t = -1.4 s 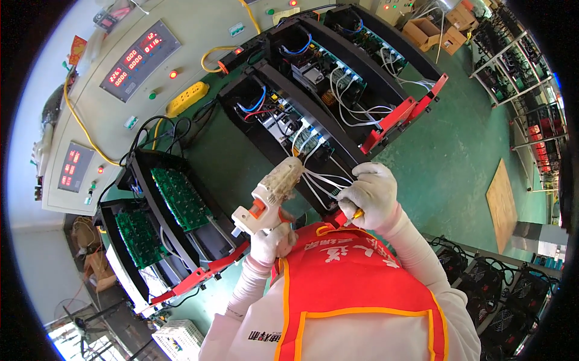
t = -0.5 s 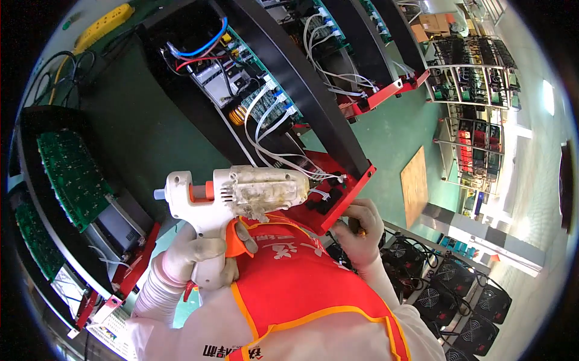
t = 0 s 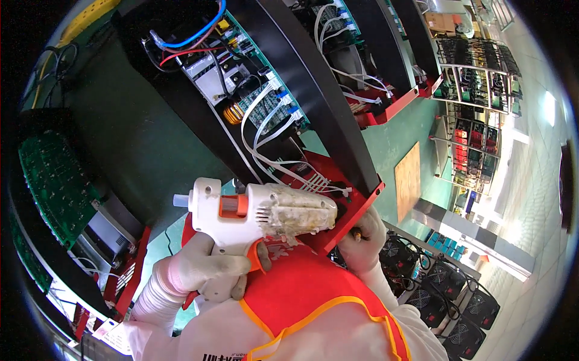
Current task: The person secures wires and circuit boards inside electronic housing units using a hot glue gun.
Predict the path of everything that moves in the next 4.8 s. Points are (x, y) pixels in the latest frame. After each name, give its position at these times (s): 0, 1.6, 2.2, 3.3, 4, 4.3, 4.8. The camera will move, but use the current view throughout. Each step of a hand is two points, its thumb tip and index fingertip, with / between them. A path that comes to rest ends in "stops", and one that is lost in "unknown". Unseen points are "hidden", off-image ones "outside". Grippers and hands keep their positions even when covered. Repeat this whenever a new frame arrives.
white hot glue gun with orange trigger: (258, 217) (239, 241) (241, 213) (252, 221) (245, 228) (242, 230) (237, 235)
small yellow screwdriver: (357, 236) (361, 236) (359, 229) (361, 226) stops
left hand: (245, 265)/(263, 226) (231, 294)/(236, 267) (235, 263)/(249, 218) (250, 267)/(261, 239) (241, 275)/(251, 254) (238, 279)/(247, 255) (232, 281)/(242, 258)
right hand: (327, 227)/(339, 216) (335, 229)/(341, 221) (331, 223)/(340, 206) (333, 218)/(342, 205) stops

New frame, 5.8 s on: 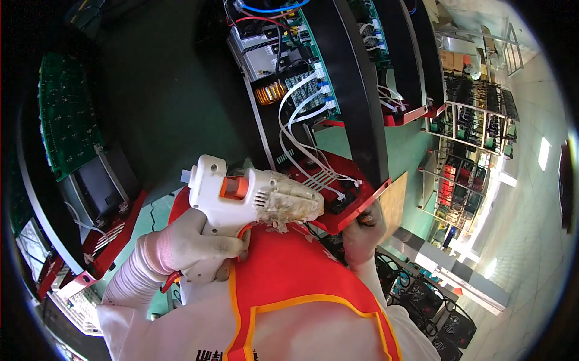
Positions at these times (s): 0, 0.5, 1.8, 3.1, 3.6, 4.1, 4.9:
white hot glue gun with orange trigger: (252, 200) (255, 200) (244, 196) (263, 189) (265, 187) (258, 192) (205, 189)
small yellow screwdriver: (365, 219) (368, 219) (358, 221) (355, 212) (357, 211) (359, 212) (420, 207)
left hand: (242, 245)/(254, 226) (240, 247)/(255, 208) (234, 253)/(243, 212) (257, 243)/(264, 215) (253, 245)/(265, 206) (245, 248)/(259, 213) (207, 261)/(229, 204)
right hand: (342, 207)/(348, 199) (342, 209)/(350, 202) (334, 211)/(342, 201) (334, 207)/(343, 201) (334, 205)/(344, 201) (334, 204)/(345, 200) (400, 187)/(404, 180)

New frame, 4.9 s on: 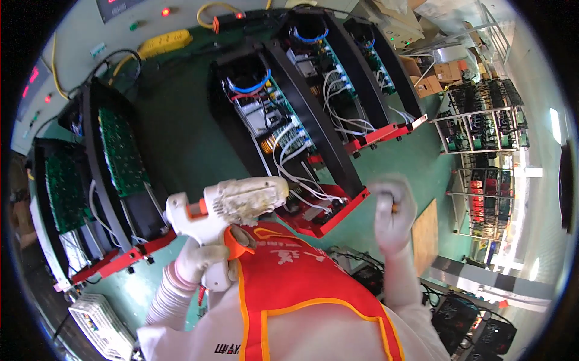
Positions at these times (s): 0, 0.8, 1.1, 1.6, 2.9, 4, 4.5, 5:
white hot glue gun with orange trigger: (224, 209) (115, 255) (99, 248) (132, 187) (298, 121) (305, 142) stops
small yellow screwdriver: (395, 208) (248, 64) (221, 64) (356, 129) (381, 194) (390, 186) stops
open black housing unit with red panel: (285, 140) (224, 117) (207, 118) stops
open black housing unit with red panel: (339, 86) (339, 86) (339, 86) (335, 84) (356, 116) (350, 116) stops
left hand: (223, 256)/(243, 223) (138, 308)/(146, 260) (127, 307)/(134, 252) (184, 284)/(171, 184) (314, 147)/(310, 141) (314, 171)/(309, 170) stops
right hand: (374, 195)/(374, 188) (230, 94)/(227, 85) (201, 85)/(214, 77) (363, 129)/(358, 122) (373, 179)/(381, 176) (380, 169)/(391, 162) stops

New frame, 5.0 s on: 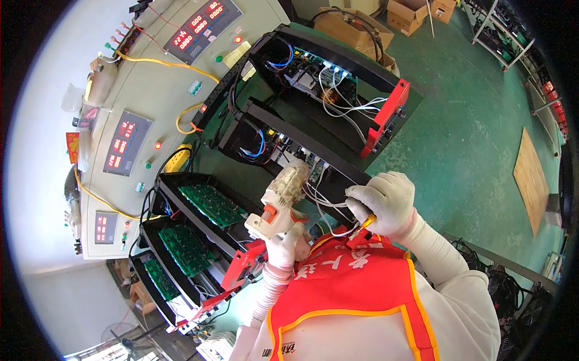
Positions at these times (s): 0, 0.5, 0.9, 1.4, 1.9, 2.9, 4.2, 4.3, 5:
white hot glue gun with orange trigger: (279, 203) (286, 206) (285, 207) (287, 208) (290, 211) (298, 226) (299, 212) (300, 213) (302, 219)
small yellow screwdriver: (367, 221) (367, 220) (368, 220) (367, 220) (368, 221) (434, 211) (355, 252) (353, 252) (358, 262)
left hand: (295, 225)/(301, 225) (301, 231)/(305, 229) (301, 231)/(304, 225) (306, 234)/(304, 225) (307, 236)/(309, 229) (309, 253)/(307, 237) (276, 228)/(296, 219) (278, 230)/(298, 220) (298, 252)/(311, 228)
right hand: (349, 203)/(357, 196) (354, 200)/(355, 193) (355, 201)/(356, 194) (354, 200)/(355, 195) (354, 201)/(355, 195) (427, 190)/(417, 186) (358, 247)/(373, 216) (358, 247)/(373, 216) (358, 255)/(371, 221)

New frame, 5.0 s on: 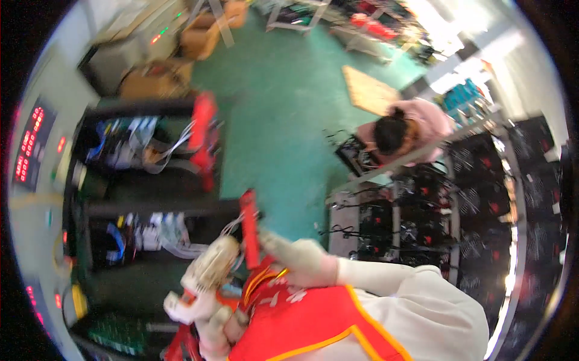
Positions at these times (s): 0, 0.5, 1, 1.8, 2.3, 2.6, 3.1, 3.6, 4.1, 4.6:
white hot glue gun with orange trigger: (204, 282) (202, 290) (213, 279) (209, 290) (188, 307) (197, 294) (190, 289) stops
small yellow screwdriver: (281, 273) (310, 271) (320, 268) (310, 264) (313, 257) (303, 258) (297, 259) (298, 259) (296, 259) (302, 260)
left hand: (227, 311)/(218, 282) (218, 322)/(217, 291) (227, 306)/(232, 291) (222, 317)/(229, 306) (215, 329)/(210, 310) (223, 307)/(211, 296) (218, 299)/(208, 291) (218, 299)/(212, 291) stops
right hand: (276, 268)/(258, 234) (293, 268)/(274, 237) (296, 257)/(282, 239) (293, 260)/(276, 227) (294, 260)/(278, 222) (287, 257)/(272, 221) (280, 258)/(265, 222) (281, 261)/(266, 224) (282, 257)/(265, 224) (284, 259)/(273, 222)

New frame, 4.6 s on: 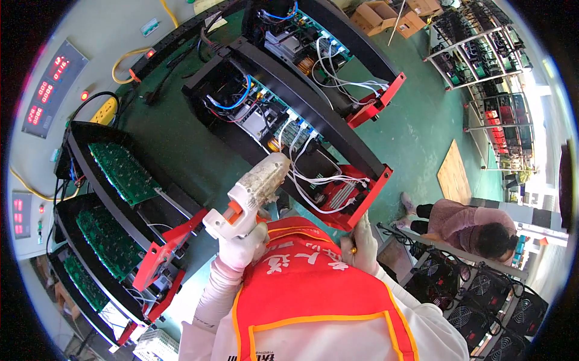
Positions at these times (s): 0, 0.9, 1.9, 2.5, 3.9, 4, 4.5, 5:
white hot glue gun with orange trigger: (248, 199) (279, 225) (283, 227) (282, 226) (296, 225) (293, 227) (291, 227) (285, 227)
small yellow screwdriver: (354, 251) (368, 256) (364, 255) (365, 253) (374, 267) (372, 262) (373, 259) (375, 257)
left hand: (262, 228)/(262, 216) (274, 263)/(287, 238) (281, 263)/(291, 238) (280, 264)/(289, 240) (289, 258)/(297, 250) (288, 260)/(296, 250) (284, 261)/(288, 255) (278, 258)/(282, 252)
right hand: (340, 239)/(360, 205) (354, 243)/(359, 212) (350, 243)/(354, 209) (351, 243)/(356, 210) (364, 235)/(356, 229) (357, 241)/(356, 225) (359, 242)/(363, 216) (362, 239)/(364, 216)

